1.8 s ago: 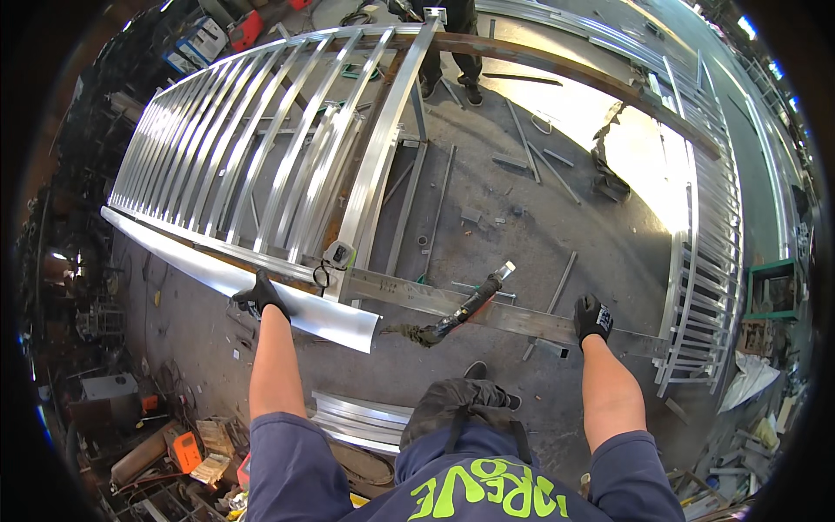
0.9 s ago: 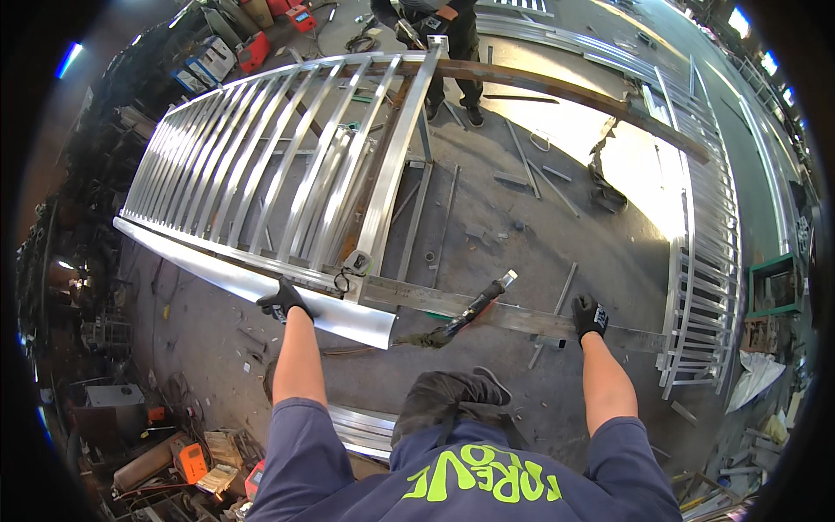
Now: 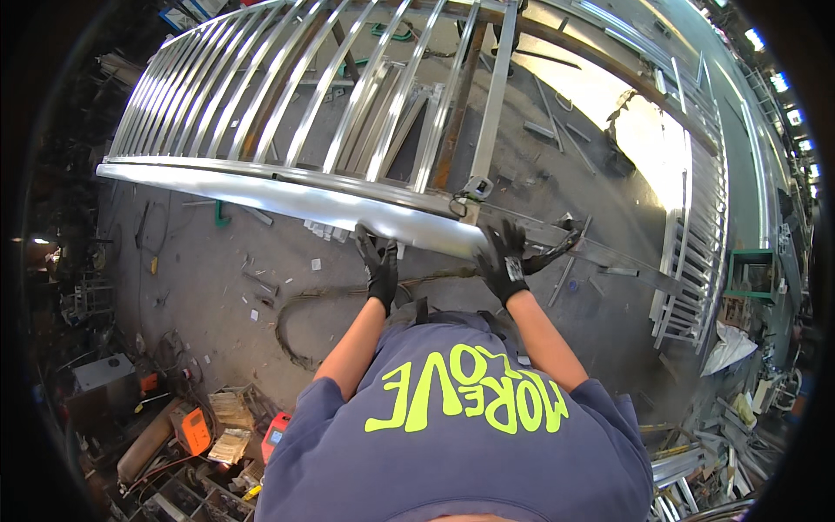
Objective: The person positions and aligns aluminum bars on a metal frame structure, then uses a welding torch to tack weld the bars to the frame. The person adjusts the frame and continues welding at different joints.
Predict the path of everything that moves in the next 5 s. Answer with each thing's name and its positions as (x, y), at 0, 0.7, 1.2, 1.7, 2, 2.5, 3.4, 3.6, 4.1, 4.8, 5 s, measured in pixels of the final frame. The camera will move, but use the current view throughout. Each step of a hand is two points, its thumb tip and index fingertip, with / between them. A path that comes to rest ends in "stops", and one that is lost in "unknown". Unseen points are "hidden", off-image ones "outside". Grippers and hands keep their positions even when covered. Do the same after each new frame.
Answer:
aluminum railing panel: (294, 111) (299, 85) (282, 82) (272, 77) (262, 77) (259, 80) (271, 94) (270, 96) (272, 94) (268, 97) (286, 99)
left hand: (395, 243)/(358, 225) (311, 183)/(309, 169) (313, 174)/(315, 163) (274, 182)/(273, 172) (275, 181)/(277, 170) (276, 177)/(276, 170) stops
right hand: (475, 255)/(488, 223) (401, 220)/(409, 193) (430, 207)/(439, 199) (432, 207)/(440, 208) (434, 204)/(440, 203) (437, 202)/(442, 197) (442, 203)/(450, 199) (440, 201)/(450, 197) (449, 201)/(460, 200) (442, 197)/(449, 194) (452, 202)/(466, 199)

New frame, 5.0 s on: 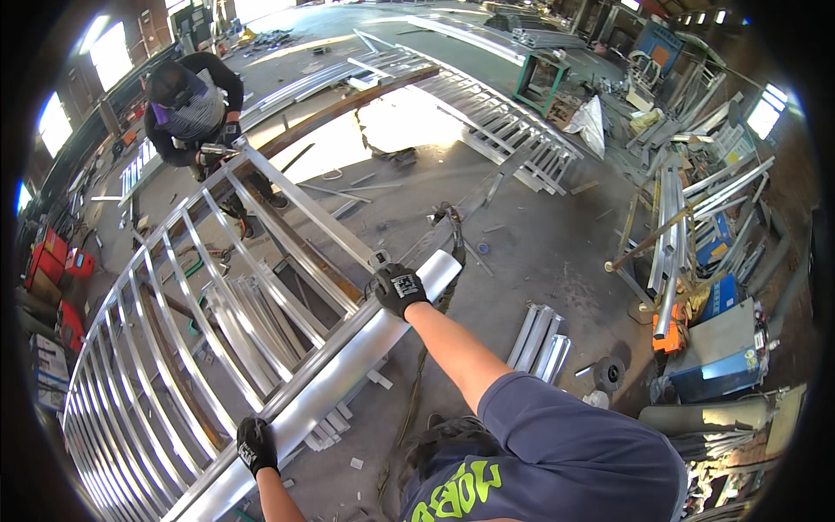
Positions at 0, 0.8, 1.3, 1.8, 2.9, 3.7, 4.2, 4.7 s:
aluminum railing panel: (202, 359) (201, 355) (209, 344) stops

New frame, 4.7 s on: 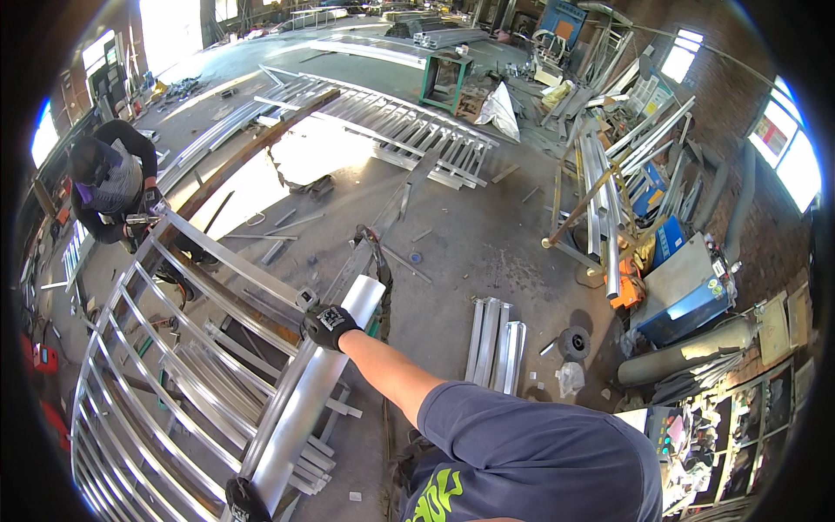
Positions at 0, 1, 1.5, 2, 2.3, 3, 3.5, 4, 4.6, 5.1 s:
aluminum railing panel: (174, 411) (175, 412) (174, 412) (174, 412) (173, 411) (173, 412) (166, 431) (176, 423) (171, 410) (177, 417)

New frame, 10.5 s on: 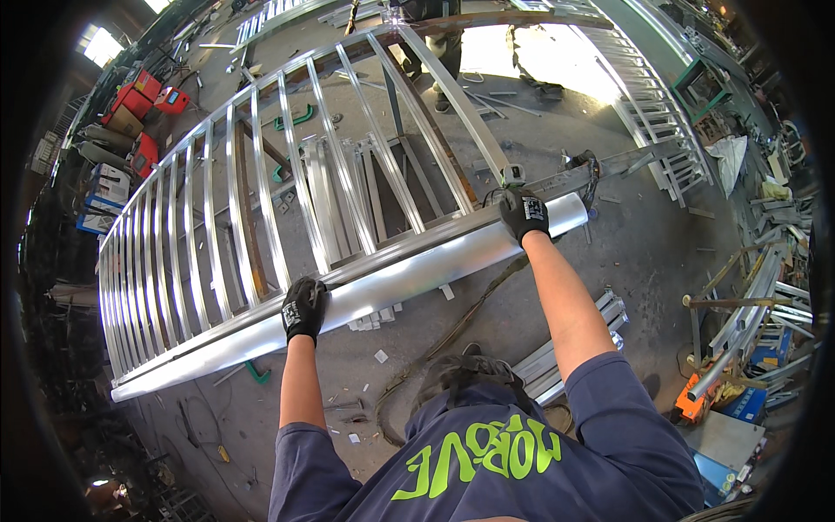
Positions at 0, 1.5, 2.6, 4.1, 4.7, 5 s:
aluminum railing panel: (271, 209) (269, 207) (307, 209) (277, 168) (295, 166) (298, 168)
left hand: (319, 285)/(314, 285) (319, 286)/(313, 285) (317, 294)/(313, 290) (357, 275)/(338, 272) (371, 271)/(361, 266) (369, 279)/(360, 273)
right hand: (503, 200)/(508, 195) (502, 201)/(507, 195) (513, 217)/(517, 210) (586, 162)/(584, 158) (589, 150)/(590, 151) (588, 155)/(590, 156)

